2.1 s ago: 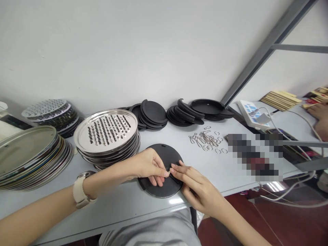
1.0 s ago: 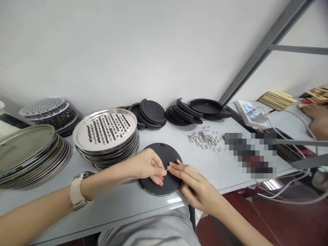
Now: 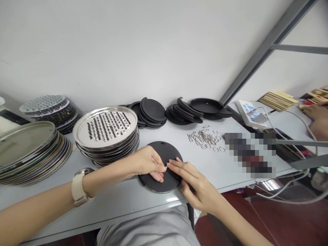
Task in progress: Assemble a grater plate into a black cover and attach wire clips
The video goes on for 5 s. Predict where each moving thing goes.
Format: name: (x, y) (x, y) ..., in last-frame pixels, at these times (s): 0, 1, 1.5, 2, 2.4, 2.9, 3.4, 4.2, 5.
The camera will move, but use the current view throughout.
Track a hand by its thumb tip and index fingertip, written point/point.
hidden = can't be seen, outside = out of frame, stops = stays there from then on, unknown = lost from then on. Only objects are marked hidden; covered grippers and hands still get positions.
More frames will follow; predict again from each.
black oval cover with patterned rim: (160, 167) (163, 165) (163, 163) (160, 161) (160, 161) (163, 162) (163, 173) stops
small metal wire clip with ring: (167, 167) (171, 160) (168, 158) (168, 157) (169, 154) (180, 150) (169, 150) (175, 154) (172, 163)
left hand: (174, 174)/(167, 173) (178, 171)/(169, 171) (171, 167)/(167, 170) (162, 163)/(162, 169) (168, 188)/(166, 153) (173, 191)/(164, 148) (176, 197)/(162, 159) (153, 187)/(161, 174) (152, 190)/(158, 174)
right hand: (184, 182)/(168, 166) (172, 192)/(169, 163) (170, 190)/(168, 161) (172, 164)/(167, 162) (176, 154)/(172, 155) (185, 152)/(185, 158) (174, 152)/(171, 148) (179, 155)/(175, 151) (178, 163)/(171, 161)

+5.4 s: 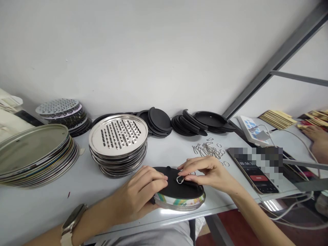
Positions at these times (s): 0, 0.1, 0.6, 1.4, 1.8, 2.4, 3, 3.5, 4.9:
black oval cover with patterned rim: (177, 187) (177, 187) (170, 188) (165, 176) stops
small metal wire clip with ring: (180, 180) (180, 180) (181, 162) (182, 171) (181, 175) (184, 174) (180, 170) (179, 172) (180, 162)
left hand: (164, 204)/(170, 187) (163, 202)/(170, 186) (164, 202)/(174, 197) (176, 178)/(177, 179) (178, 172)/(178, 173) (181, 168)/(181, 172) (180, 167)/(179, 172) (179, 166)/(178, 172) (170, 161)/(177, 165)
right hand: (186, 179)/(179, 175) (186, 179)/(180, 176) (187, 166)/(181, 161) (186, 174)/(182, 170) (185, 180)/(181, 176) (184, 177)/(183, 176) (182, 175)/(182, 177) (182, 176)/(182, 179) (185, 165)/(180, 164)

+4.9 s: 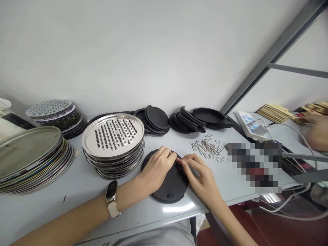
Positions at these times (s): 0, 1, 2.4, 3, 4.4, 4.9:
right hand: (184, 163)/(178, 162) (175, 165)/(180, 159) (175, 163)/(180, 159) (175, 160)/(179, 156) (185, 175)/(178, 160) (187, 176)/(178, 159)

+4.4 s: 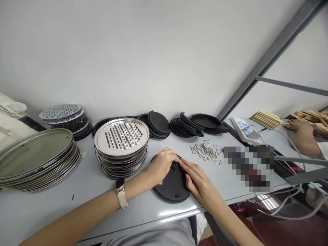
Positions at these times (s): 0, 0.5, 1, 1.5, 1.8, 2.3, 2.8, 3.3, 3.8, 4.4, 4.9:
black oval cover with patterned rim: (171, 178) (170, 177) (170, 177) (172, 174) (172, 174) (171, 172) (171, 172) (172, 170) (172, 184) (175, 187) (175, 185)
small metal wire clip with ring: hidden hidden hidden hidden hidden hidden (182, 159) (181, 154) (173, 160) (171, 163) (168, 162)
left hand: (175, 158)/(181, 163) (174, 157)/(180, 164) (173, 159)/(180, 166) (172, 161)/(180, 167) (173, 159)/(180, 165) (173, 154)/(178, 160) (173, 152)/(180, 159) (173, 154)/(178, 158) (165, 160)/(169, 165) (166, 164)/(170, 168) (165, 166)/(167, 166)
right hand: (186, 175)/(179, 160) (187, 176)/(179, 160) (185, 177)/(180, 160) (182, 199)/(183, 161) (184, 196)/(183, 160) (188, 191)/(180, 155) (190, 190)/(185, 152) (189, 168)/(188, 151) (183, 182)/(177, 152) (172, 165)/(164, 157) (171, 161)/(167, 160)

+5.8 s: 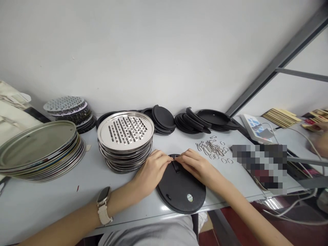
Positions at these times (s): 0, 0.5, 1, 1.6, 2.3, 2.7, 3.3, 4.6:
left hand: (169, 161)/(175, 162) (167, 161)/(173, 165) (167, 161)/(173, 165) (168, 160)/(174, 166) (169, 159)/(175, 164) (170, 158)/(175, 164) (171, 160)/(176, 162) (181, 214)/(171, 145)
right hand: (182, 164)/(173, 162) (182, 165)/(172, 163) (181, 164)/(172, 163) (189, 168)/(174, 159) (191, 168)/(176, 159) (191, 169)/(176, 158) (183, 162)/(176, 158) (186, 156)/(177, 151)

